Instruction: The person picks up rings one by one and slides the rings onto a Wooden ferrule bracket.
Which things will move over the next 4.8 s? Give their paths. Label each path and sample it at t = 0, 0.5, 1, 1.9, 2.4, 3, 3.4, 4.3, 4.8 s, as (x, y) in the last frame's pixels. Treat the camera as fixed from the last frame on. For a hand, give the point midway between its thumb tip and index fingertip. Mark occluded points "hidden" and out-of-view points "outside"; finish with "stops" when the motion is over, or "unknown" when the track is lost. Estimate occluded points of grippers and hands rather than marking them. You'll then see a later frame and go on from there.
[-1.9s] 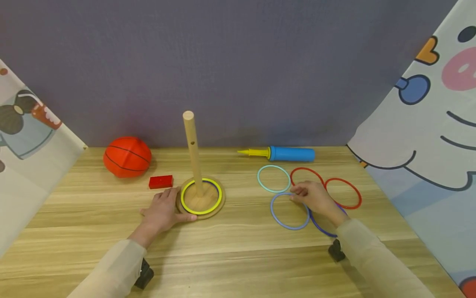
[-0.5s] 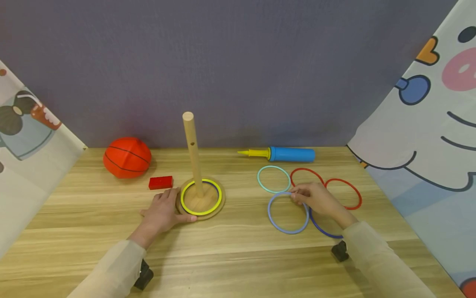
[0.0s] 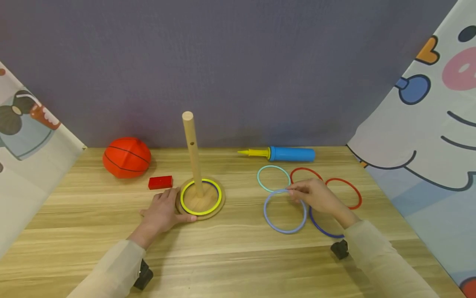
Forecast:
light blue ring: (285, 211) (276, 208) (264, 199) (233, 165) (202, 131) (200, 120) (201, 138) (202, 181) (201, 190)
right hand: (291, 193) (281, 189) (271, 177) (241, 139) (215, 101) (215, 97) (214, 120) (212, 163) (211, 173)

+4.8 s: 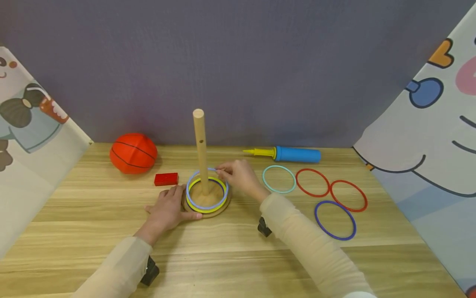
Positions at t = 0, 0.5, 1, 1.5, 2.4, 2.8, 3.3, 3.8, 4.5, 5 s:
right hand: (217, 172) (217, 175) (217, 178) (217, 180) (219, 181) (234, 182) (275, 185) (317, 188) (350, 208) (351, 216)

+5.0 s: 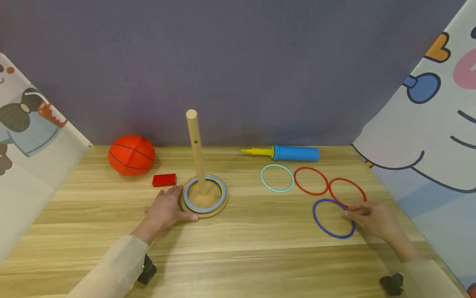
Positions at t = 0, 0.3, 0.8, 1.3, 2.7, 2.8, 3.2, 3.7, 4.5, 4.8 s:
dark blue ring: (334, 219) (329, 220) (324, 220) (322, 224) (281, 200) (276, 198) (255, 182) (225, 149) (199, 127) (201, 143)
right hand: (350, 214) (343, 215) (335, 212) (330, 209) (292, 180) (287, 176) (267, 158) (238, 122) (212, 104) (213, 123)

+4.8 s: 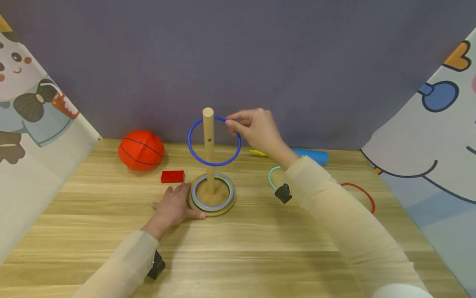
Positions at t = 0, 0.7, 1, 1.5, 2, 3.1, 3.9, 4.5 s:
dark blue ring: (214, 142) (217, 175) (217, 185) (216, 188) stops
right hand: (226, 122) (228, 160) (227, 169) (226, 172) (220, 178) (220, 177) (239, 164) (273, 164)

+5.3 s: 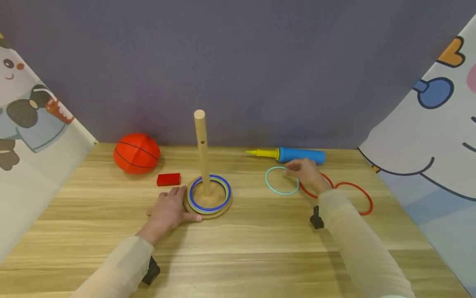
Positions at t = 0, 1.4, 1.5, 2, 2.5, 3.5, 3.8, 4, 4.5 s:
mint green ring: (283, 180) (272, 195) (271, 195) (270, 195) (271, 196) (247, 177) (234, 156) (221, 142) (208, 131)
right hand: (287, 170) (280, 181) (279, 181) (280, 180) (281, 180) (260, 155) (248, 133) (237, 117) (226, 111)

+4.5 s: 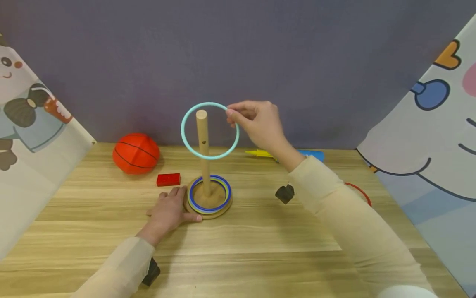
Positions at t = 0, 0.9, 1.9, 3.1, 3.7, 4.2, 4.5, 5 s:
mint green ring: (210, 131) (213, 173) (211, 189) (210, 192) stops
right hand: (228, 111) (225, 157) (222, 174) (220, 179) (239, 174) (273, 173) (293, 171) (318, 172)

